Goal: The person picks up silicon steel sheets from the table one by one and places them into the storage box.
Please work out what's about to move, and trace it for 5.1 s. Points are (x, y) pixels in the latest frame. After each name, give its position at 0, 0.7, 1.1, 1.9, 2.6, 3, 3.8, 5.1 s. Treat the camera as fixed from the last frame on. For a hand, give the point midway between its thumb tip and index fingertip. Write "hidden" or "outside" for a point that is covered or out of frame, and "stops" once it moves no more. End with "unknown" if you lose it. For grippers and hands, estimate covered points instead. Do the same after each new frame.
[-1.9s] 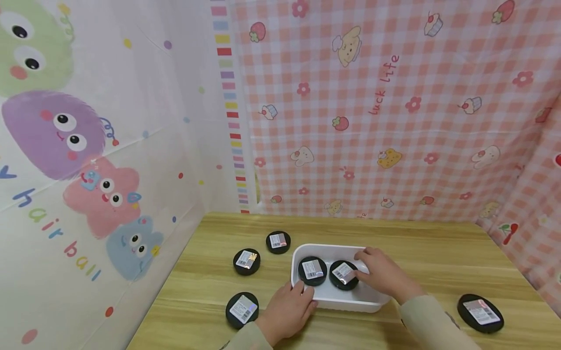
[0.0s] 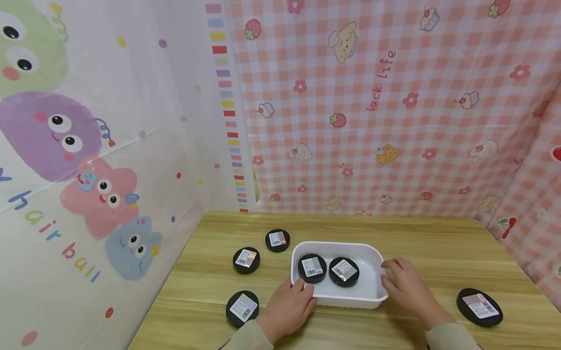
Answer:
right hand: (375, 266) (383, 268) (387, 270) (400, 275) (415, 281) (423, 282) (440, 286) (453, 291)

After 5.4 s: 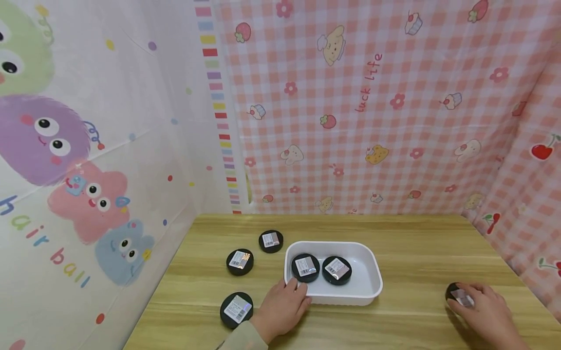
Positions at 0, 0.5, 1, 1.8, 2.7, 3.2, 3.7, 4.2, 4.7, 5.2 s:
black round silicon steel sheet with label: (464, 298) (465, 300) (465, 300) (465, 299) (463, 299) (463, 299) (461, 298) (458, 296) (452, 292) (444, 284)
right hand: (442, 285) (444, 287) (444, 290) (447, 290) (449, 292) (449, 293) (448, 291) (445, 288) (439, 286) (430, 279)

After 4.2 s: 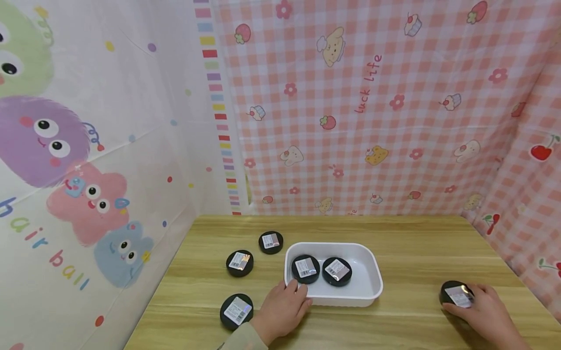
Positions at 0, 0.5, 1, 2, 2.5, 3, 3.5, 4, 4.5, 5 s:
black round silicon steel sheet with label: (458, 297) (452, 293) (445, 286) (429, 276) (421, 272) (415, 268) (404, 264) (397, 260) (390, 257) (380, 256)
right hand: (445, 289) (439, 287) (431, 280) (415, 271) (409, 267) (402, 264) (393, 260) (385, 257) (380, 255) (371, 253)

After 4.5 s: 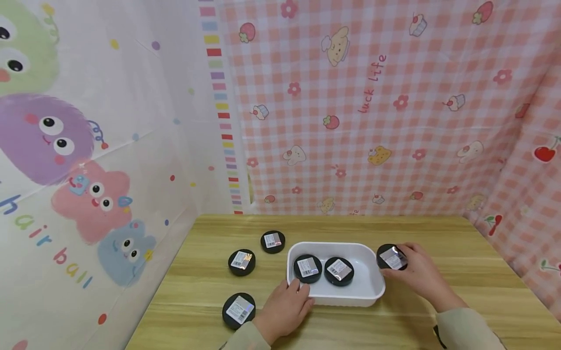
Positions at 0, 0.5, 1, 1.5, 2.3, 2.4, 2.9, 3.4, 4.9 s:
black round silicon steel sheet with label: (393, 258) (383, 256) (374, 254) (369, 254) (357, 253) (356, 253) (352, 251) (344, 250) (337, 259)
right hand: (382, 255) (373, 253) (364, 251) (359, 251) (348, 251) (347, 250) (342, 248) (335, 246) (329, 257)

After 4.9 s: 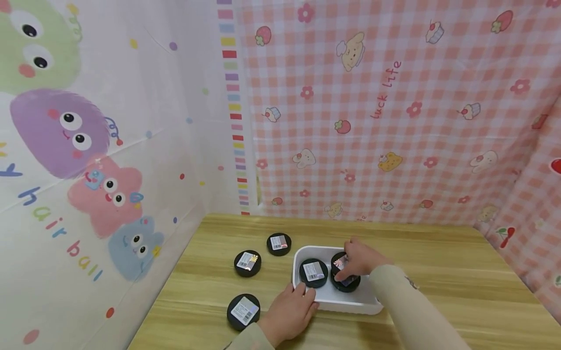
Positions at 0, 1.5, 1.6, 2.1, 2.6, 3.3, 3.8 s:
right hand: (336, 262) (336, 268) (335, 267) (336, 263) (341, 261) (350, 267) (357, 278)

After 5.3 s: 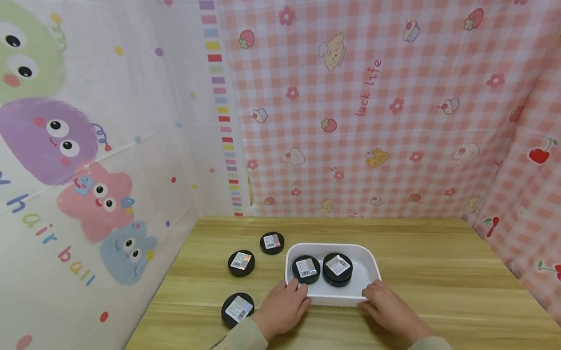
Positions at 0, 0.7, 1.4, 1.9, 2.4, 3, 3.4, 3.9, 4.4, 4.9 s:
left hand: (304, 292) (304, 293) (305, 288) (295, 285) (278, 285) (267, 288) (262, 290) (253, 295) (249, 299) (248, 302)

